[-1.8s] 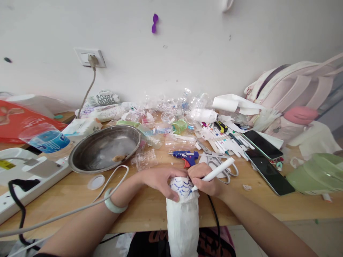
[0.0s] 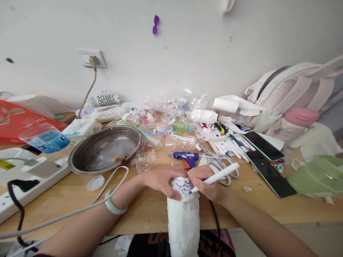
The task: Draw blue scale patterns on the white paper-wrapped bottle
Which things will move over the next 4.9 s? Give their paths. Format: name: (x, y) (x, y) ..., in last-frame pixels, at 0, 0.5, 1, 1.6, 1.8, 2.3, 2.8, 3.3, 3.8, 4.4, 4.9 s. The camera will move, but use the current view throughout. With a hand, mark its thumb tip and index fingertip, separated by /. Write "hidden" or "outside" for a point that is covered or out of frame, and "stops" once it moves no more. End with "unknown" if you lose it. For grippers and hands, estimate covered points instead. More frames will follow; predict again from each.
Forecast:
white marker with blue tip: (215, 178) (215, 179) (215, 179) (215, 181) (215, 181) (215, 175) (220, 169) (216, 179) stops
left hand: (179, 203)/(184, 190) (179, 203)/(183, 189) (177, 202)/(183, 189) (181, 205)/(186, 190) (181, 207)/(186, 191) (178, 207)/(187, 191) (177, 206)/(191, 188) (185, 203)/(189, 187) (183, 202)/(186, 187) (183, 204)/(189, 188) (180, 206)/(185, 190)
right hand: (191, 182)/(203, 188) (189, 183)/(203, 189) (188, 183)/(202, 189) (188, 187)/(203, 190) (189, 186)/(203, 190) (192, 181)/(205, 186) (197, 172)/(207, 181) (190, 180)/(202, 188) (188, 184)/(201, 189) (189, 187)/(203, 191) (191, 185)/(205, 190)

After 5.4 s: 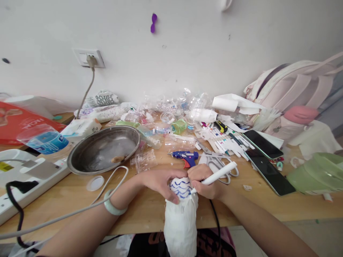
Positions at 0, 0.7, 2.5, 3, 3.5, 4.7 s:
white marker with blue tip: (215, 177) (220, 168) (215, 186) (216, 175) (216, 182) (192, 166)
left hand: (178, 209)/(185, 190) (175, 205)/(190, 186) (184, 205)/(193, 185) (180, 209)/(193, 185) (186, 199)/(193, 183) unknown
right hand: (190, 183)/(203, 187) (197, 168)/(206, 180) (185, 186)/(200, 192) (191, 179)/(204, 187) (188, 186)/(203, 190) (193, 155)/(187, 150)

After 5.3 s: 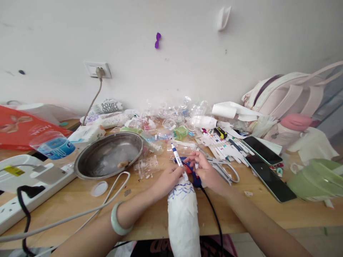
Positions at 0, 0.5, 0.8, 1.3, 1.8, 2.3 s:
white paper-wrapped bottle: (183, 216) (193, 216) stops
white marker with blue tip: (178, 160) (175, 155) (175, 157) (172, 156) (170, 162) (174, 164)
left hand: (185, 168)/(184, 177) (186, 160)/(189, 168) (187, 163)/(190, 170) (185, 159)/(181, 171) (185, 163)/(182, 169) (185, 164)/(183, 170)
right hand: (192, 170)/(189, 158) (183, 176)/(185, 155) (184, 178)/(184, 153) (185, 169)/(188, 157) (187, 167)/(191, 162) (190, 166)/(190, 167)

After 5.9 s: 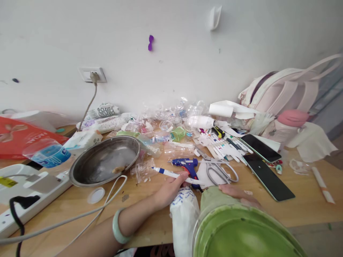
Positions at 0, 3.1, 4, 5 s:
white paper-wrapped bottle: (184, 220) (180, 214) stops
white marker with blue tip: (178, 176) (164, 168) stops
left hand: (188, 171)/(184, 185) (178, 165)/(180, 172) (182, 165)/(183, 177) (178, 162)/(180, 175)

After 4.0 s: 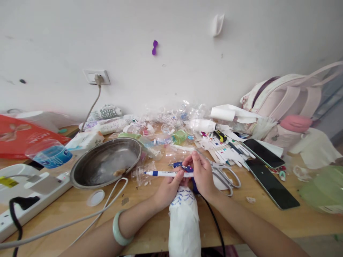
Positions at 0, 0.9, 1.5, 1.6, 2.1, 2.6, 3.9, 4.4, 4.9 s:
white paper-wrapped bottle: (184, 222) (184, 223) (185, 224) (185, 224) (186, 224) (187, 224) (187, 228) (187, 230) (188, 227)
white marker with blue tip: (170, 174) (168, 174) (166, 175) (167, 176) (168, 176) (168, 176) (186, 185) (191, 189) (205, 174)
left hand: (184, 169)/(185, 182) (180, 167)/(182, 180) (179, 169)/(182, 183) (180, 169)/(183, 183) (182, 170)/(183, 183) (182, 170)/(184, 182) (192, 179)/(190, 204) (200, 205)/(195, 202) (197, 195)/(183, 204)
right hand: (194, 150)/(186, 162) (187, 159)/(193, 176) (192, 158)/(190, 177) (192, 158)/(190, 177) (193, 159)/(190, 176) (192, 160)/(189, 177) (179, 175)/(168, 171) (182, 172)/(177, 173) (192, 159)/(192, 158)

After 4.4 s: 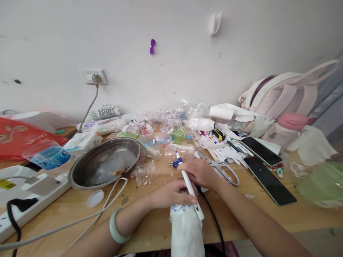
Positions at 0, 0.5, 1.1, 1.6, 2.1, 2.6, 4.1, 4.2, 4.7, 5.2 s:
white paper-wrapped bottle: (186, 227) (188, 224) (187, 211) (185, 182) (182, 183) (176, 180) (179, 183) stops
white marker with blue tip: (190, 187) (203, 172) (207, 170) (201, 173) (198, 178) (210, 186) (210, 202) (211, 200) (216, 194) (225, 175)
left hand: (199, 202)/(194, 199) (196, 193)/(182, 201) (187, 200)/(193, 186) (176, 162)/(172, 145) (181, 167)/(163, 146) (175, 160)/(163, 145) (182, 170)/(165, 152) (182, 170)/(165, 151) (183, 170)/(166, 151) (183, 173)/(168, 152)
right hand: (182, 171)/(177, 172) (191, 157)/(191, 156) (192, 153)/(193, 152) (184, 164)/(192, 156) (182, 167)/(193, 158) (196, 172)/(188, 163) (184, 177)/(199, 185) (184, 176)/(199, 184) (187, 175)/(202, 181) (196, 165)/(208, 174)

